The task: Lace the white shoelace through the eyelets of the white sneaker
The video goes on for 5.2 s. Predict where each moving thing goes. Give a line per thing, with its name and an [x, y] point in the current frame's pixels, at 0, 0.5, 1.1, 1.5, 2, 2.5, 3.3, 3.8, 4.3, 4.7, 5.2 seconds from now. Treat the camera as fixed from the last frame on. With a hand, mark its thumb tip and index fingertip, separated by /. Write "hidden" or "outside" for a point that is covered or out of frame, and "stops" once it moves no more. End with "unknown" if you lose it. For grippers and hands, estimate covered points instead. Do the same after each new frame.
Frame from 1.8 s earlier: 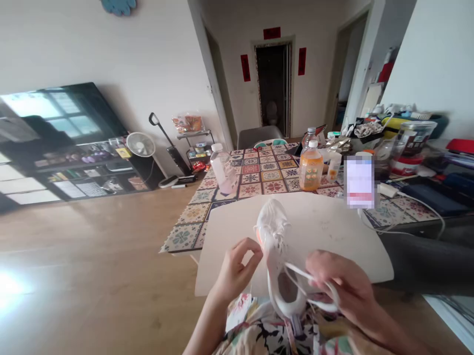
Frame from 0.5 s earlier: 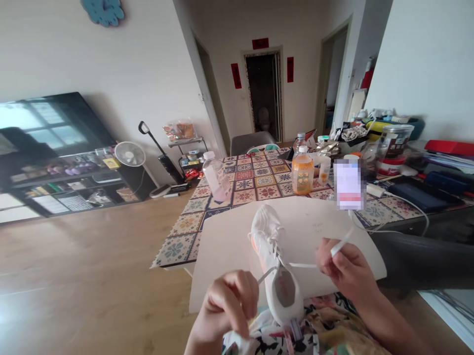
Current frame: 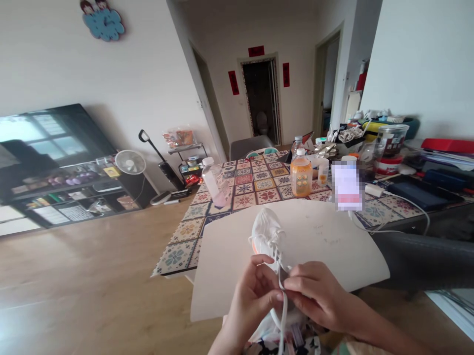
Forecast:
white shoelace: [281, 281] [285, 276] [283, 284] [281, 280] [280, 263] [279, 267] stops
left hand: [286, 297]/[273, 266] [290, 290]/[287, 296] [286, 292]/[288, 296] [284, 286]/[283, 291] [228, 250]/[224, 250] [226, 245]/[218, 238] [262, 281]/[259, 290] [270, 279]/[272, 287] [282, 276]/[276, 263] [282, 274]/[280, 279] [280, 275]/[282, 274]
right hand: [291, 295]/[281, 295] [290, 289]/[291, 303] [291, 296]/[285, 300] [293, 296]/[281, 297] [326, 262]/[323, 270] [337, 281]/[337, 288] [299, 287]/[303, 282] [300, 272]/[297, 276] [281, 269]/[281, 275] [286, 265]/[287, 272] [283, 268]/[280, 272]

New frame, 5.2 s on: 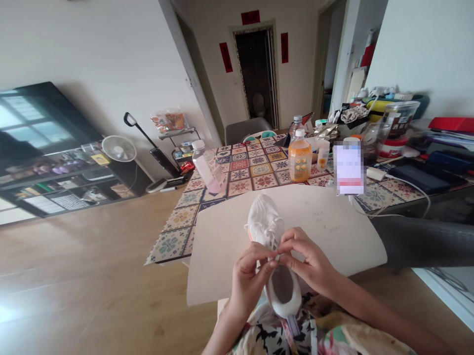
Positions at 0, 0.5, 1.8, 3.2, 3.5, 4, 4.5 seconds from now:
white shoelace: [276, 256] [276, 260] [277, 264] [282, 254] [280, 260] [284, 275] [280, 279]
left hand: [276, 263]/[278, 262] [273, 260]/[273, 266] [269, 263]/[266, 255] [195, 289]/[192, 293] [274, 284]/[279, 269] [287, 285]/[282, 291] [277, 280]/[275, 291]
right hand: [279, 256]/[276, 260] [279, 264]/[277, 260] [284, 270]/[286, 274] [342, 228]/[334, 238] [292, 277]/[288, 280] [294, 269]/[297, 284] [289, 285]/[284, 294]

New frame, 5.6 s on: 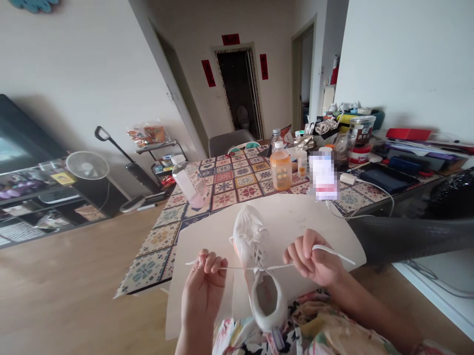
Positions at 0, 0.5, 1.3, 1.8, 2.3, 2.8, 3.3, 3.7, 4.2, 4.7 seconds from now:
left hand: [209, 253]/[204, 260] [212, 255]/[227, 266] [240, 286]/[244, 293] [260, 283]/[263, 291] [264, 281]/[260, 284] [261, 281]/[261, 278] [258, 277]/[259, 282] [258, 274]/[258, 283] [255, 261]/[251, 275] [246, 258]/[250, 267]
right hand: [314, 253]/[311, 263] [288, 272]/[294, 284] [283, 276]/[279, 276] [262, 273]/[261, 280] [266, 277]/[268, 283] [266, 272]/[262, 276] [265, 276]/[258, 280] [266, 280]/[254, 284] [270, 300]/[273, 313] [270, 300]/[276, 314]

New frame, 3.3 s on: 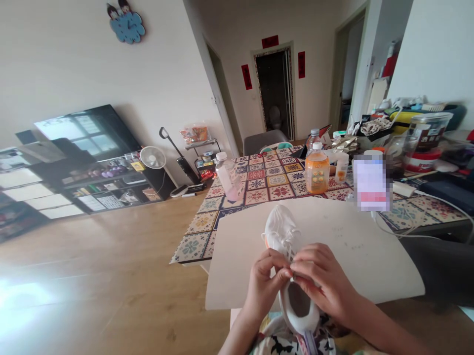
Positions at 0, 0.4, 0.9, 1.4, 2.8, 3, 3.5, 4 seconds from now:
white shoelace: [290, 268] [291, 269] [290, 270] [289, 270] [299, 281] [298, 281] [302, 289] [297, 265]
left hand: [292, 272]/[291, 278] [292, 270]/[289, 279] [287, 257]/[282, 269] [277, 253]/[281, 262] [285, 279]/[289, 275] [285, 280]/[289, 280] [290, 289]/[287, 297] [231, 335]/[242, 331]
right hand: [298, 273]/[291, 275] [299, 278]/[287, 278] [303, 297]/[306, 311] [303, 298]/[309, 313] [305, 281]/[304, 283] [303, 282]/[298, 282] [319, 306]/[322, 302] [361, 242]/[357, 248]

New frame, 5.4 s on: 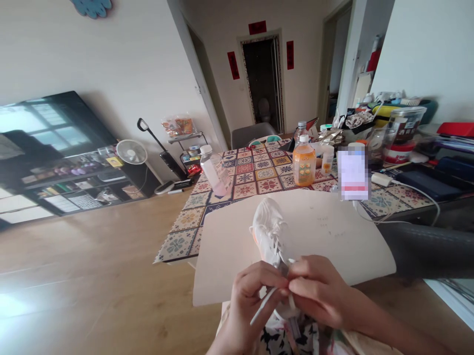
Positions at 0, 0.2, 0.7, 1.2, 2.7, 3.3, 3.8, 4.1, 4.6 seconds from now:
white shoelace: [281, 282] [286, 281] [281, 258] stops
left hand: [287, 292]/[290, 295] [272, 271]/[275, 276] [227, 231]/[221, 241] [245, 247]/[249, 240] [279, 261]/[275, 256] [281, 262]/[278, 267] [281, 261]/[277, 268] [278, 260]/[276, 263] [279, 260]/[279, 263]
right hand: [295, 297]/[285, 299] [312, 290]/[304, 292] [357, 258]/[350, 263] [296, 258]/[302, 264] [279, 256]/[279, 259] [284, 253]/[284, 259] [284, 250]/[285, 256] [281, 262]/[277, 258] [280, 266]/[282, 266]

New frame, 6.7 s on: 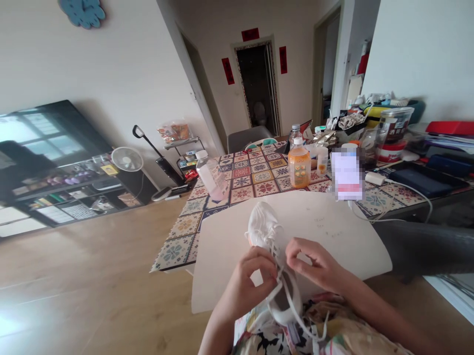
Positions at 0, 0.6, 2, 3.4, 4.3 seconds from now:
white shoelace: [281, 274] [279, 275] [283, 284] [284, 283] [275, 264]
left hand: [274, 278]/[276, 281] [276, 286]/[273, 291] [290, 289]/[286, 294] [283, 288]/[281, 292] [244, 245]/[242, 247]
right hand: [289, 268]/[292, 277] [281, 274]/[287, 277] [297, 293]/[287, 294] [296, 295]/[285, 293] [320, 264]/[323, 281]

